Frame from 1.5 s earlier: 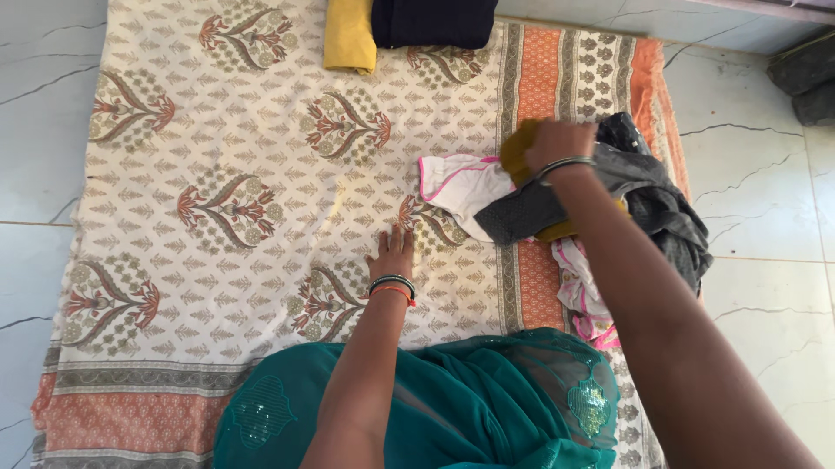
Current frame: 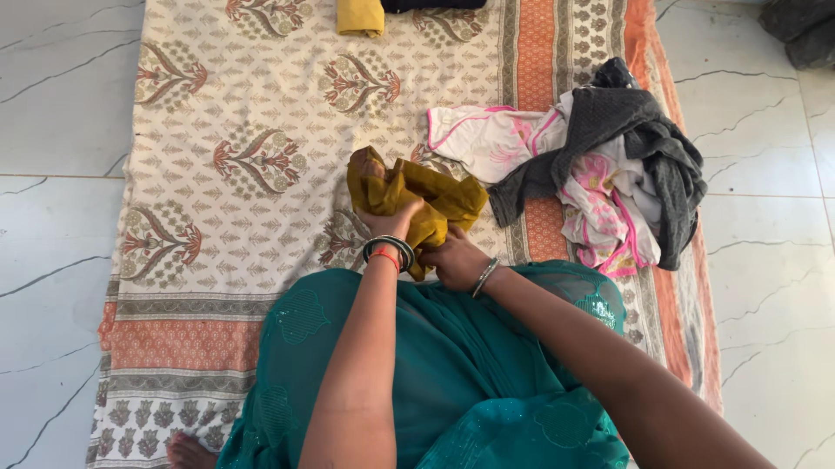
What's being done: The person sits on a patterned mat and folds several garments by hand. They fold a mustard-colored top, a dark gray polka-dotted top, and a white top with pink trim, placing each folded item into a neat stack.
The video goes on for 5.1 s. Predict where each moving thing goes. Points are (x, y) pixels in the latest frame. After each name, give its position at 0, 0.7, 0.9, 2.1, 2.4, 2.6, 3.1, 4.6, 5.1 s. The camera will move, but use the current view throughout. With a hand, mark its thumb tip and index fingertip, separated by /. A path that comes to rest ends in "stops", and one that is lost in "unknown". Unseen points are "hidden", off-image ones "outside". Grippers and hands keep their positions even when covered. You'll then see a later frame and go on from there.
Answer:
mustard-colored top: (420, 198) (450, 143) (407, 133) (398, 150) (390, 148) (381, 151) (384, 158) (410, 174) (402, 181)
left hand: (413, 201)/(356, 206) (426, 154)/(422, 126) (379, 164)/(347, 149) (377, 192)/(357, 152) (325, 188)/(320, 187) (323, 213)/(316, 216) (332, 187)/(328, 191) (349, 200)/(315, 195) (352, 196)/(330, 189)
right hand: (442, 269)/(419, 263) (516, 178)/(508, 166) (497, 188)/(488, 172) (472, 225)/(467, 227) (467, 208)/(463, 204) (470, 196)/(469, 192) (458, 220)/(447, 181) (461, 238)/(456, 213) (470, 228)/(466, 212)

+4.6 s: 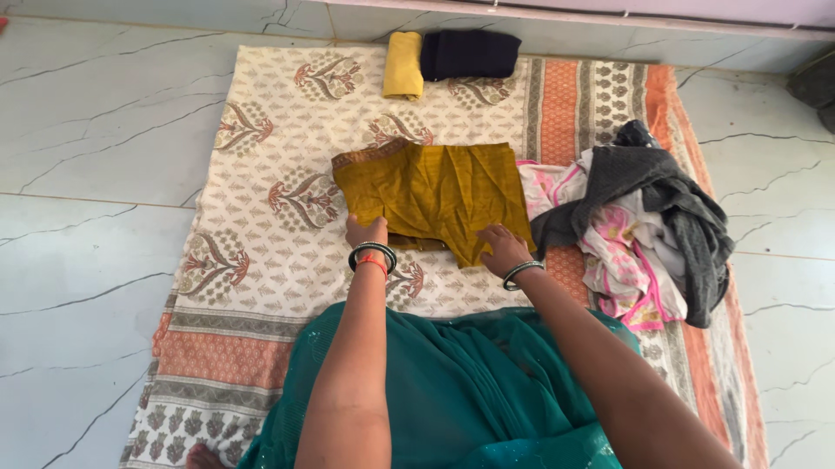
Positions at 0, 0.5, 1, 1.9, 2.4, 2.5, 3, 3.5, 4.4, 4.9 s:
mustard-colored top: (437, 195) (428, 198) (431, 203) (436, 198) (446, 202) (453, 204) (435, 202) (425, 200) (441, 206) (446, 208)
left hand: (381, 218)/(352, 214) (383, 212)/(365, 207) (376, 210)/(365, 210) (385, 189)/(377, 207) (425, 164)/(411, 168) (437, 154)/(417, 160) (373, 171)/(368, 177) (347, 187)/(336, 193) (355, 182)/(351, 185) (376, 190)/(373, 181)
right hand: (484, 256)/(480, 233) (492, 246)/(489, 231) (484, 238)/(481, 228) (484, 225)/(480, 217) (494, 224)/(492, 217) (494, 231)/(491, 224) (469, 230)/(468, 225) (442, 206)/(437, 200) (408, 198)/(398, 190) (417, 209)/(412, 196)

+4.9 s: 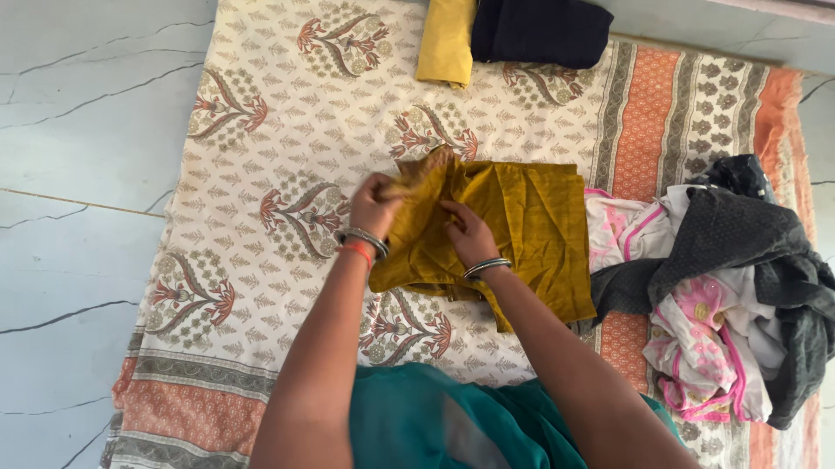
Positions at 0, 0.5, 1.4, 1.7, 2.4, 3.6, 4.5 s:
mustard-colored top: (485, 232) (499, 231) (498, 239) (500, 240) (503, 242) (491, 252) (497, 258)
left hand: (398, 199)/(395, 187) (467, 284)/(483, 262) (428, 247)/(425, 212) (426, 245)/(429, 235) (441, 260)/(443, 225) (475, 278)/(466, 248) (468, 226)/(467, 198)
right hand: (448, 226)/(444, 205) (491, 231)/(481, 227) (471, 244)/(475, 236) (464, 249)/(484, 229) (479, 243)/(473, 246) (482, 263)/(472, 237) (485, 262)/(476, 240)

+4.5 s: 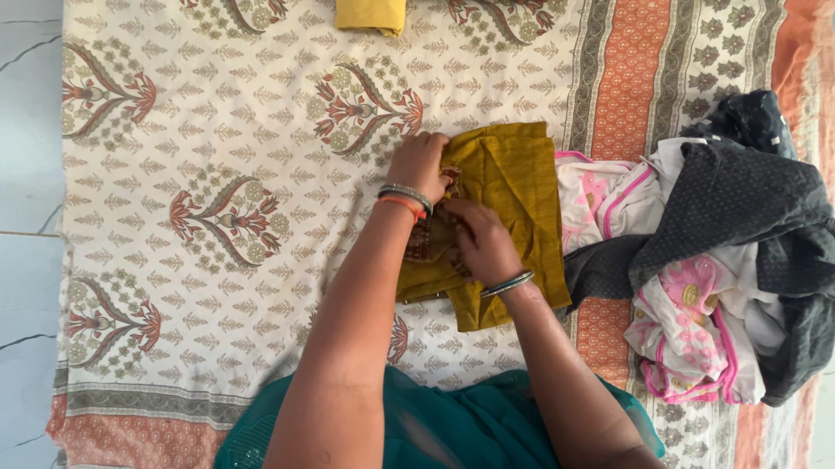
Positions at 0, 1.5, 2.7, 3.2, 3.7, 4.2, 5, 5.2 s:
mustard-colored top: (480, 221) (475, 250) (463, 261) (443, 265) (428, 269) (426, 269) (424, 262) (425, 262)
left hand: (446, 178)/(443, 141) (451, 249)/(475, 224) (462, 278)/(504, 250) (480, 253)/(488, 235) (471, 229)/(442, 213) (461, 240)/(440, 219) (448, 250)/(448, 246) (445, 250)/(446, 246)
right hand: (464, 231)/(453, 205) (562, 210)/(592, 190) (533, 247)/(554, 230) (508, 263)/(524, 236) (479, 277)/(475, 246) (463, 285)/(461, 227) (476, 245)/(491, 230) (473, 248)/(487, 232)

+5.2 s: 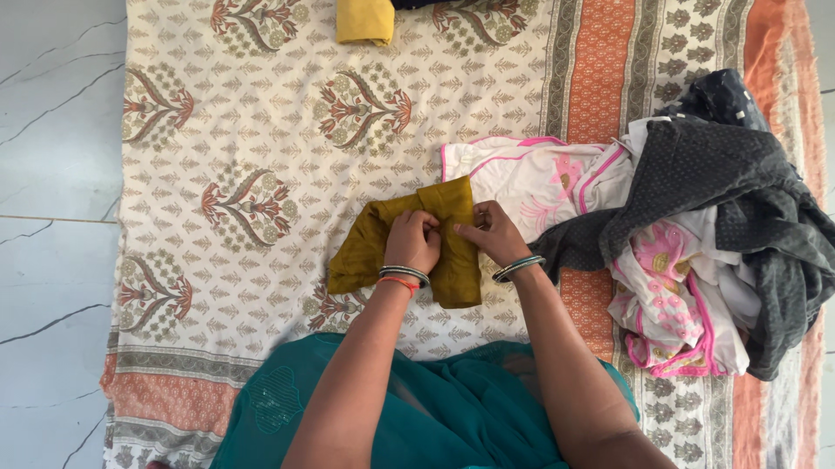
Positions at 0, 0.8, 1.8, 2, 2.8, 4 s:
mustard-colored top: (415, 242) (396, 244) (390, 246) (387, 245) (373, 239) (378, 234)
left hand: (433, 231)/(433, 227) (431, 218)/(407, 213) (395, 242)/(394, 234) (386, 245)/(384, 235) (376, 214)/(367, 204) (360, 241)/(348, 235)
right hand: (457, 227)/(473, 215) (444, 250)/(430, 217) (432, 252)/(413, 217) (418, 252)/(396, 222) (375, 269)/(370, 228) (387, 281)/(372, 258)

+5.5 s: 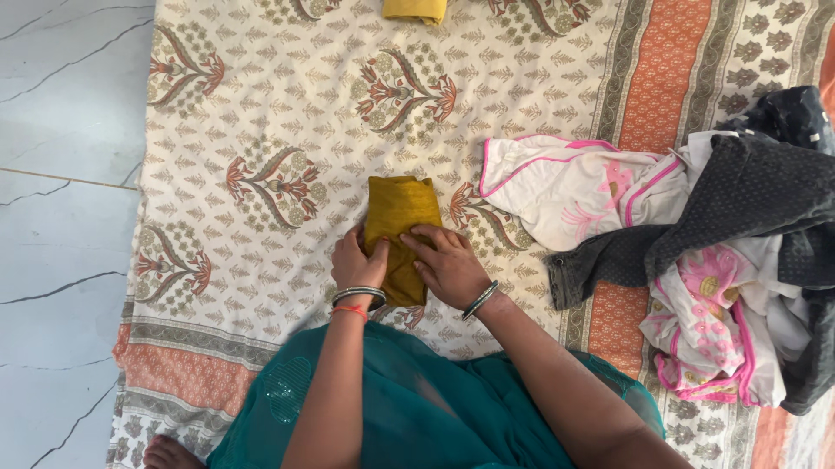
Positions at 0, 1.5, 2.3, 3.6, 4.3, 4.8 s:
mustard-colored top: (401, 234) (443, 244) (500, 168) (529, 22) (524, 19) (526, 13)
left hand: (385, 240)/(362, 229) (420, 206)/(425, 203) (473, 177)/(474, 173) (504, 49)/(503, 59) (503, 54)/outside (502, 48)/outside
right hand: (419, 268)/(405, 236) (461, 230)/(463, 202) (532, 189)/(540, 168) (507, 19)/outside (528, 37)/outside (524, 54)/(546, 1)

